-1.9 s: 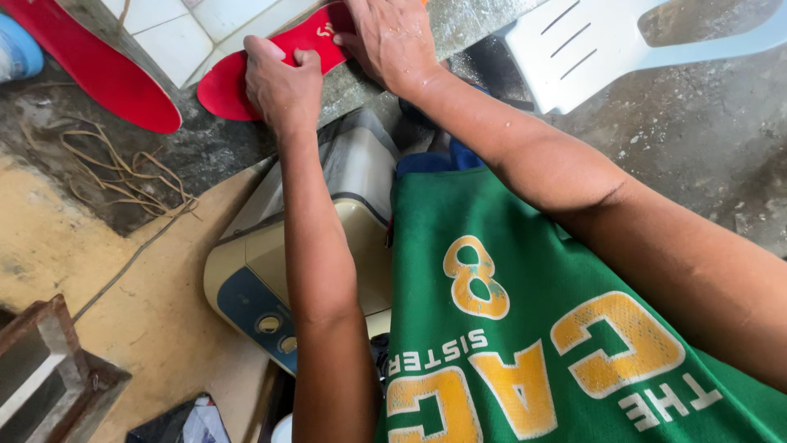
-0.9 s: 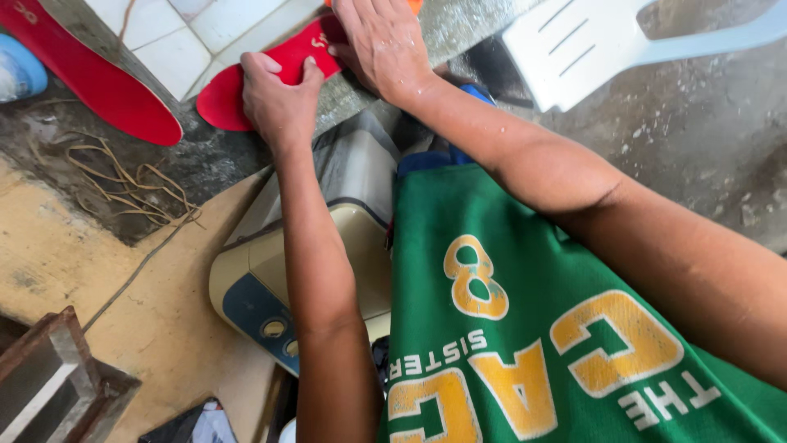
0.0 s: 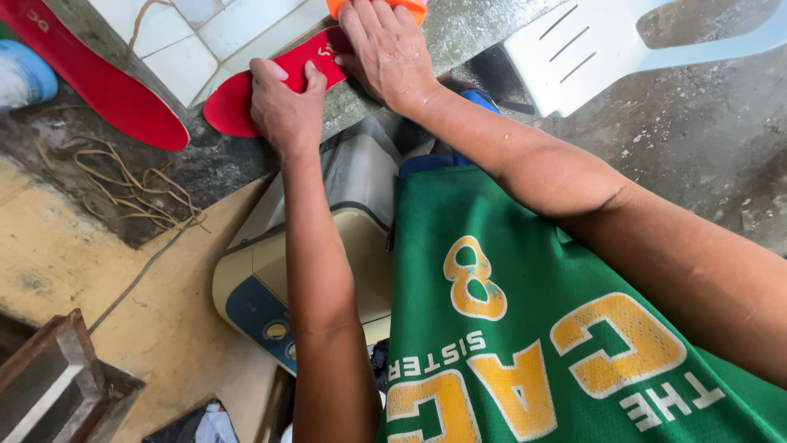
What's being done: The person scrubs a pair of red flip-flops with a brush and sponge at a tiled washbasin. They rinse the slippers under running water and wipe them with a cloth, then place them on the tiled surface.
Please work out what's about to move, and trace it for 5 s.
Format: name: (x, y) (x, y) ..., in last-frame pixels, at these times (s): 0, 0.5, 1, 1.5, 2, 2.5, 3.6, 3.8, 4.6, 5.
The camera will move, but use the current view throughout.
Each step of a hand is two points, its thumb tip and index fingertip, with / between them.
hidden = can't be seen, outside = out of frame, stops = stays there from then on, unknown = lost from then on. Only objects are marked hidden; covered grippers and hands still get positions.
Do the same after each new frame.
left hand: (309, 64)/(277, 74) (299, 65)/(275, 68) (309, 67)/(276, 75) (302, 73)/(274, 81) (296, 75)/(281, 83) (303, 69)/(275, 79) (312, 60)/(279, 76) (292, 68)/(273, 76) (306, 77)/(273, 81) (307, 83)/(274, 84)
right hand: (342, 62)/(345, 3) (342, 61)/(346, 1) (340, 62)/(342, 6) (339, 73)/(339, 16) (339, 74)/(337, 18) (339, 74)/(340, 17) (343, 68)/(343, 15) (342, 70)/(341, 15) (337, 71)/(336, 19) (338, 72)/(339, 24)

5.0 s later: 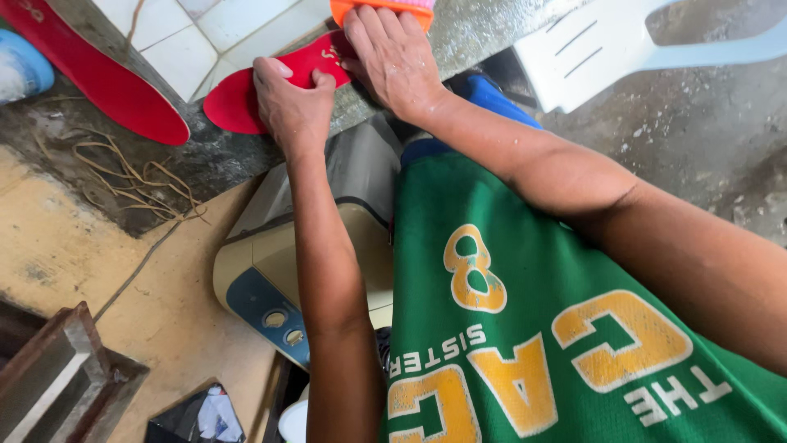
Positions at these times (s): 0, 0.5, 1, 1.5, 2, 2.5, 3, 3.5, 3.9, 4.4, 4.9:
left hand: (316, 73)/(282, 74) (305, 72)/(280, 68) (317, 62)/(284, 66) (321, 59)/(285, 70) (324, 55)/(287, 69) (319, 48)/(286, 62) (310, 45)/(280, 60) (309, 53)/(280, 65) (306, 56)/(276, 64) (316, 64)/(279, 69) (302, 71)/(276, 62)

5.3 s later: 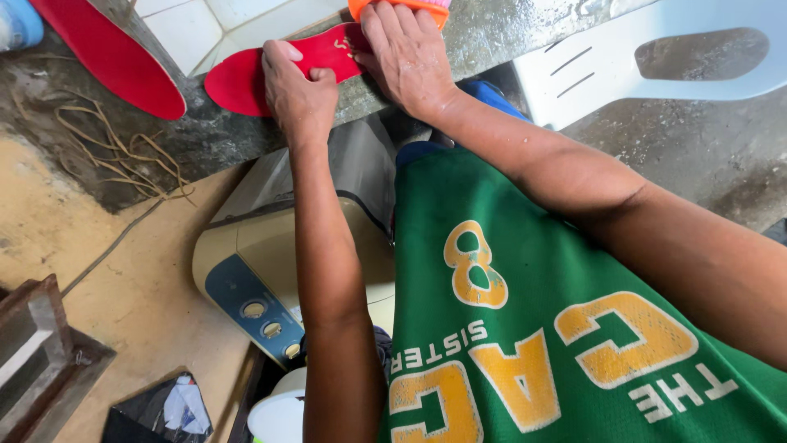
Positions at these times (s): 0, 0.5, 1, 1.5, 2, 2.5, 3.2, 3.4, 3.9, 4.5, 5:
red insole with worn logo: (299, 66) (300, 71) (296, 68) (299, 71) (296, 75) (297, 75) (284, 86) (287, 92) (310, 88) (317, 90) (268, 92)
red insole with DC logo: (105, 43) (105, 43) (105, 43) (105, 43) (105, 43) (105, 43) (69, 22) (87, 24) (224, 109) (393, 22) (405, 31)
orange scrub brush with pink bristles: (400, 6) (401, 9) (400, 5) (405, 8) (397, 12) (396, 15) (385, 23) (386, 20) outside outside outside
left hand: (319, 68)/(291, 57) (325, 66)/(293, 61) (329, 52)/(292, 60) (319, 45)/(290, 51) (316, 66)/(286, 64) (313, 57)/(282, 52) (159, 82)/(118, 103) (171, 81)/(160, 100) (259, 139)/(234, 116) (282, 90)/(227, 78) (197, 109)/(162, 103)
right hand: (364, 61)/(370, 11) (365, 64)/(369, 13) (365, 65)/(371, 11) (362, 62)/(370, 9) (361, 69)/(364, 18) (366, 67)/(364, 22) (366, 80)/(357, 38) (367, 85)/(364, 42) outside (403, 62)/(388, 31) (410, 67)/(402, 43)

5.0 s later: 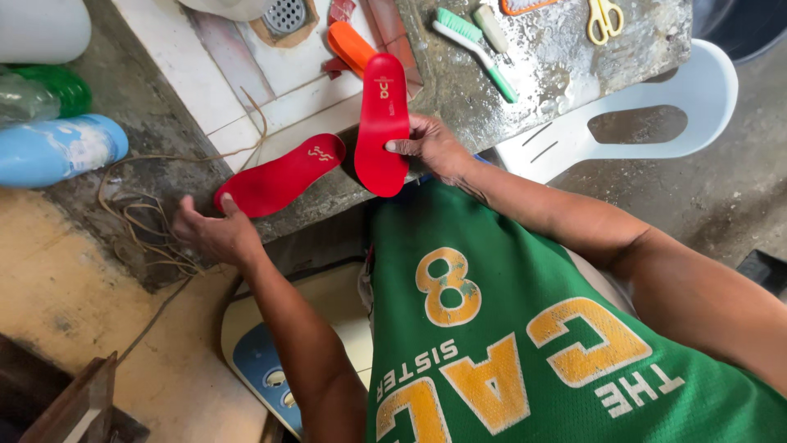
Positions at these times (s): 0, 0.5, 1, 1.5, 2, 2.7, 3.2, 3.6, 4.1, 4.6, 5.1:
red insole with worn logo: (280, 178) (260, 172) stops
red insole with DC logo: (382, 126) (372, 138) (376, 142) (372, 144) (370, 143) (361, 146) (354, 147) stops
left hand: (223, 197)/(197, 194) (363, 130)/(358, 121) (385, 129)/(371, 138) (391, 122)/(366, 129) (387, 123)/(366, 132) (380, 119)/(359, 127) (374, 121)/(354, 131) stops
right hand: (391, 150)/(383, 134) (393, 128)/(382, 120) (414, 107)/(421, 95) (414, 105)/(420, 94) (411, 103)/(419, 93) (407, 104)/(413, 92) (398, 99)/(403, 88) (397, 109)/(402, 97) stops

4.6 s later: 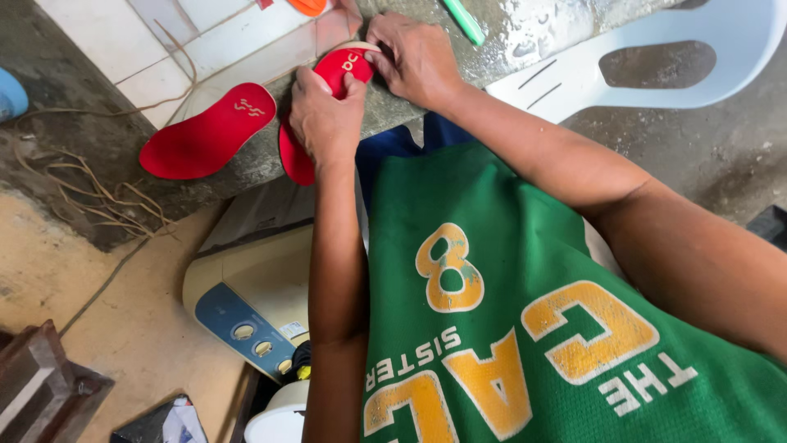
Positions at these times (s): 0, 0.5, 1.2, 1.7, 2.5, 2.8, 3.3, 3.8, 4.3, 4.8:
red insole with worn logo: (209, 135) (209, 135) (209, 135) (209, 135) (209, 135) (213, 139) (226, 132) (230, 134) stops
red insole with DC logo: (322, 108) (323, 107) (324, 107) (322, 107) (343, 107) (349, 97) (372, 96) stops
left hand: (349, 75)/(318, 81) (351, 76)/(321, 80) (349, 72)/(322, 82) (345, 69)/(319, 77) (248, 131)/(243, 134) (245, 122)/(222, 144) (251, 121)/(228, 140) (259, 117)/(232, 135) (255, 112)/(234, 131) (262, 112)/(239, 134)
right hand: (375, 58)/(379, 43) (374, 55)/(380, 39) (373, 51)/(381, 40) (374, 48)/(381, 39) (376, 55)/(382, 46) (362, 56)/(366, 50) (274, 112)/(268, 77) (277, 111)/(273, 79) (279, 111)/(276, 81) (283, 109)/(281, 80)

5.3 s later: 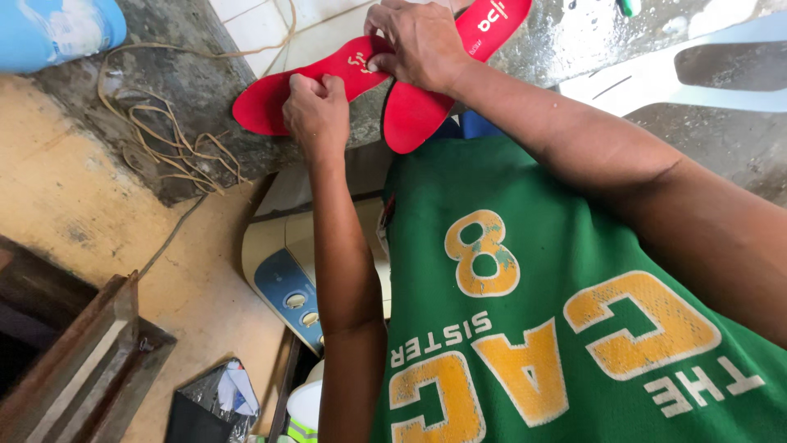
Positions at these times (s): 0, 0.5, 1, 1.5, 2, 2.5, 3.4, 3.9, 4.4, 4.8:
red insole with DC logo: (450, 68) (450, 68) (450, 68) (450, 68) (450, 68) (450, 68) (424, 74) (413, 78) (403, 77) (399, 77)
left hand: (331, 71)/(321, 92) (336, 81)/(319, 96) (350, 81)/(322, 96) (340, 84)/(319, 94) (345, 78)/(321, 95) (332, 76)/(323, 100) (457, 49)/(426, 62) (450, 54)/(415, 60) (438, 46)/(407, 62) (433, 47)/(404, 61)
right hand: (369, 65)/(377, 33) (372, 67)/(378, 35) (371, 71)/(376, 36) (372, 70)/(377, 37) (373, 69)/(378, 36) (373, 70)/(379, 37) (498, 14)/outside (491, 12)/(500, 3) (481, 12)/(492, 3) (482, 12)/(493, 4)

